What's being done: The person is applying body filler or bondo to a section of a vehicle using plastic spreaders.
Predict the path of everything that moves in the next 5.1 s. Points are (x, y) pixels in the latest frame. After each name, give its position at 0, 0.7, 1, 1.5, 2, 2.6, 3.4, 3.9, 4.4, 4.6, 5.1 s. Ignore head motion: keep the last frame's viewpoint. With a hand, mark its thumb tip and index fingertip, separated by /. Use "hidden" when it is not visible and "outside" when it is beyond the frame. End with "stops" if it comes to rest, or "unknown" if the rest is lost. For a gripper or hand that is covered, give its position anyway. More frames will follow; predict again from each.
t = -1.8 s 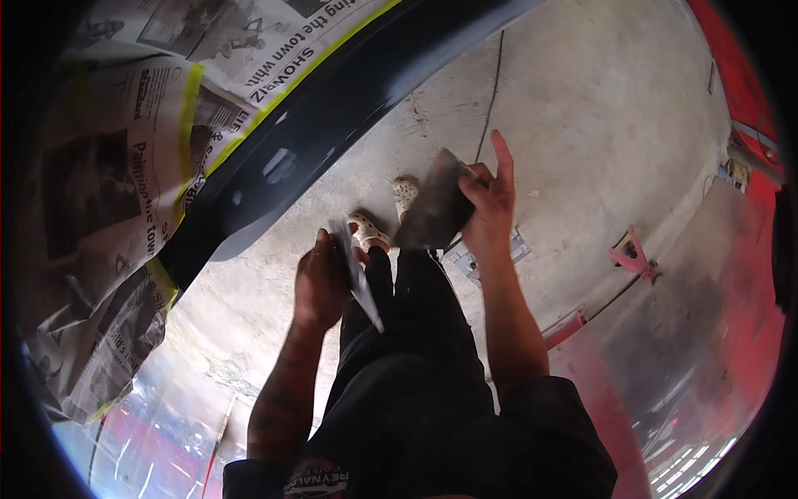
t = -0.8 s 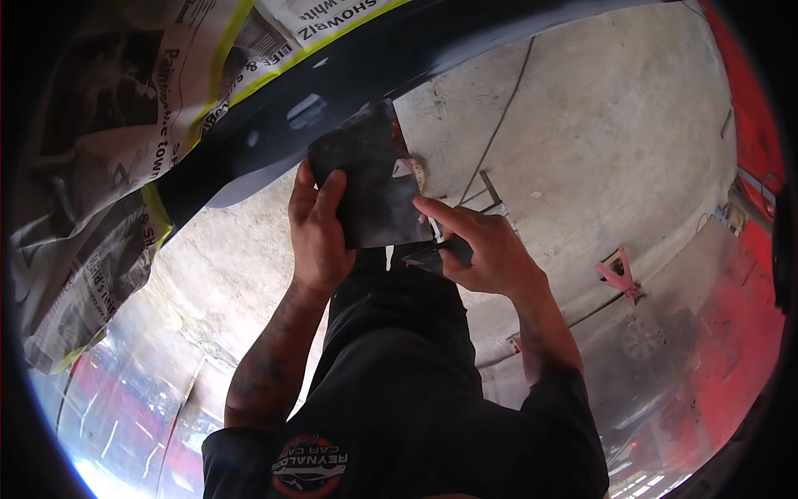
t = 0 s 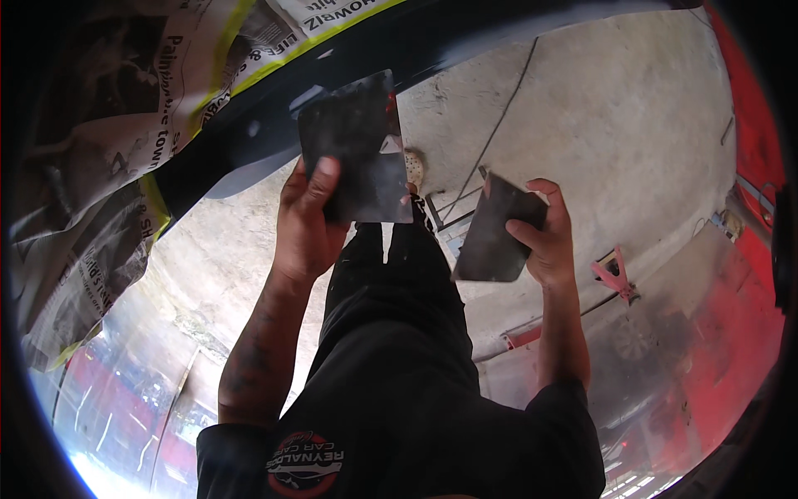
dark spreader with dabs of filler and red hardener: (357, 148) (351, 128) (347, 130) (349, 133) (406, 135) (388, 124) (368, 241) (364, 248) stops
plain dark spreader: (500, 228) (468, 204) (492, 179) (468, 198) (523, 153) (507, 96) (422, 45) stops
left hand: (324, 150)/(344, 136) (338, 139)/(363, 126) (368, 175)/(361, 143) (351, 159)/(343, 132) (379, 116)/(379, 85) (368, 89)/(369, 42) (348, 226)/(348, 182) (338, 234)/(337, 195) (336, 234)/(337, 198) stops
right hand: (509, 219)/(519, 183) (451, 257)/(437, 244) (480, 204)/(457, 182) (474, 217)/(461, 192) (533, 158)/(534, 135) (500, 124)/(490, 85) (416, 79)/(383, 44) (404, 69)/(384, 46) (406, 76)/(379, 43) (404, 73)/(381, 47) (407, 77)/(385, 52)

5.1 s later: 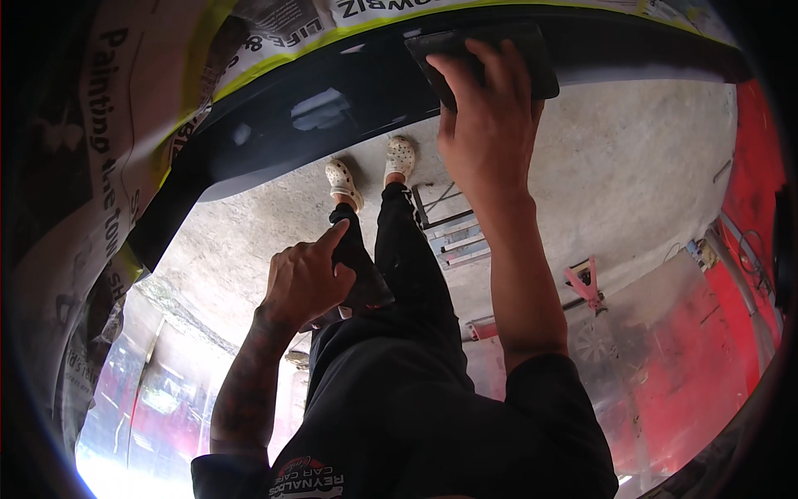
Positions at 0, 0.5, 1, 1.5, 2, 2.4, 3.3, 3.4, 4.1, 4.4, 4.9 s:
dark spreader with dabs of filler and red hardener: (362, 283) (359, 287) (364, 287) (365, 291) (367, 290) (371, 290) (312, 241) (311, 244) (314, 261) (319, 255) (308, 266)
plain dark spreader: (483, 65) (488, 74) (569, 146) (524, 57) (525, 56) (548, 85) (423, 248) (419, 251) (424, 277) (454, 270) (373, 321)
left hand: (335, 263)/(339, 220) (333, 265)/(338, 224) (338, 269)/(345, 234) (338, 276)/(343, 243) (339, 275)/(345, 242) (350, 272)/(358, 246) (343, 277)/(320, 245) (338, 279)/(326, 248) (329, 295)/(313, 276) (326, 290)/(323, 264) (329, 292)/(318, 264)
right hand: (453, 96)/(437, 61) (460, 106)/(443, 68) (544, 169)/(554, 122) (498, 86)/(481, 42) (497, 80)/(478, 35) (532, 108)/(539, 64) (428, 268)/(399, 252) (406, 278)/(378, 265) (431, 292)/(405, 284) (435, 301)/(415, 290) (384, 337)/(355, 334)

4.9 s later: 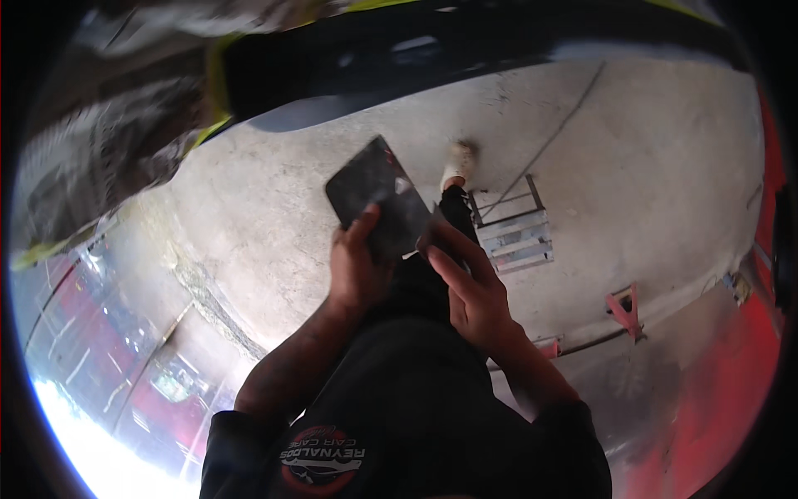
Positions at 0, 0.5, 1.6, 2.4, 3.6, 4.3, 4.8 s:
dark spreader with dabs of filler and red hardener: (379, 198) (249, 267) (135, 160) (254, 121) (246, 104) stops
plain dark spreader: (444, 243) (304, 221) (157, 171) (294, 119) (280, 83) (276, 68) (280, 75)
left hand: (396, 226)/(388, 201) (254, 281)/(247, 269) (131, 168)/(142, 164) (249, 121)/(254, 116) (243, 105)/(248, 99) stops
right hand: (449, 273)/(426, 247) (308, 227)/(302, 209) (161, 183)/(149, 176) (293, 124)/(302, 120) (276, 81)/(284, 85) (270, 59)/(279, 75) (273, 64)/(279, 79)

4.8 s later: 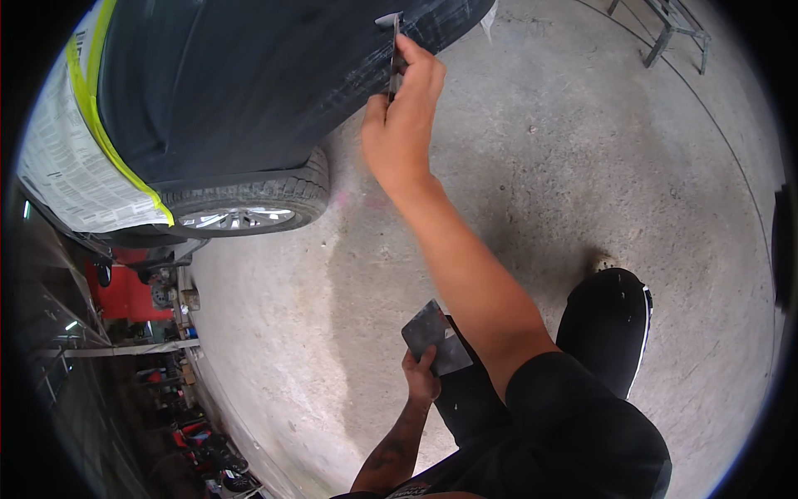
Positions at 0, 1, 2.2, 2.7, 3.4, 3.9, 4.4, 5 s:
plain dark spreader: (395, 60) (383, 67) (405, 53) (349, 61) (383, 53) (409, 69) (343, 62) (406, 61)
right hand: (372, 96)/(397, 37) (368, 99)/(382, 42) (404, 77)/(411, 26) (340, 85)/(372, 25) (382, 73)/(403, 10) (402, 104)/(411, 40) (350, 82)/(373, 19) (398, 87)/(418, 26)

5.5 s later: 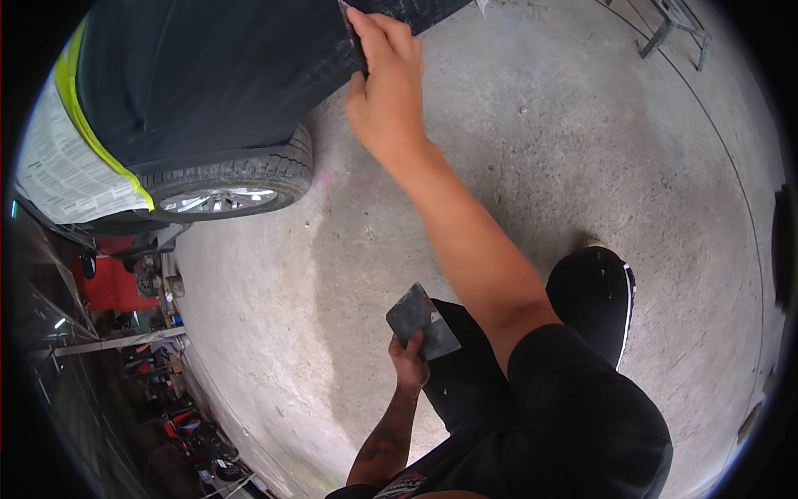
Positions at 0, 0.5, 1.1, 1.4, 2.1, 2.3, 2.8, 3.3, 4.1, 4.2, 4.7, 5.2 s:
dark spreader with dabs of filler and red hardener: (423, 322) (423, 324) (423, 325) (424, 322) (423, 323) (423, 324) (424, 324) (425, 322) (405, 263) (391, 225) (383, 139) (425, 32)
plain dark spreader: (355, 40) (399, 23) (335, 43) (402, 30) (407, 26) (369, 28) (390, 43) (409, 52) (536, 125) (538, 120) (567, 138) (616, 8)
left hand: (419, 329)/(414, 317) (420, 329)/(415, 319) (419, 331)/(414, 320) (420, 327)/(415, 316) (419, 328)/(414, 318) (420, 328)/(415, 319) (421, 329)/(416, 319) (421, 328)/(417, 318) (404, 268)/(401, 250) (393, 231)/(387, 211) (371, 145)/(383, 126) (452, 55)/(428, 61)
right hand: (368, 65)/(368, 2) (384, 42)/outside (334, 73)/(349, 17) (386, 59)/outside (397, 47)/outside (370, 49)/outside (402, 67)/(402, 10) (400, 72)/(369, 26) (542, 133)/(522, 94) (552, 136)/(520, 101) (583, 208)/(543, 195) (635, 59)/(593, 23)

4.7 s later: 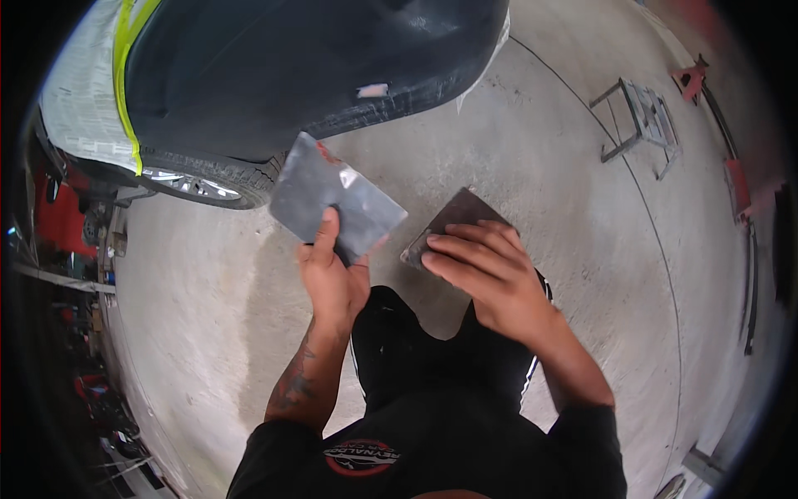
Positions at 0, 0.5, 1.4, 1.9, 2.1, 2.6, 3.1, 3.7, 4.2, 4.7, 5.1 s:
dark spreader with dabs of filler and red hardener: (337, 200) (384, 141) (388, 222) (399, 228) (396, 229) (394, 229) (395, 230) (395, 232) (384, 230) (402, 207) (383, 206)
plain dark spreader: (456, 233) (532, 147) (492, 6) outside (500, 2) (485, 9) (498, 1) outside (540, 75) (474, 224) (450, 222)
left hand: (327, 203)/(340, 189) (390, 168)/(380, 160) (395, 233)/(395, 234) (405, 237)/(405, 237) (403, 238)/(402, 238) (399, 237)/(400, 237) (401, 239)/(402, 239) (401, 242)/(401, 241) (386, 238)/(388, 234) (404, 212)/(413, 220) (391, 216)/(392, 203)
right hand: (457, 281)/(425, 267) (531, 187)/(500, 160) (485, 26)/(462, 13) (498, 17)/outside (498, 23)/(474, 7) (490, 33)/(459, 19) (506, 24)/outside (512, 17)/outside (561, 101)/(530, 61) (478, 256)/(449, 249) (472, 252)/(435, 228)

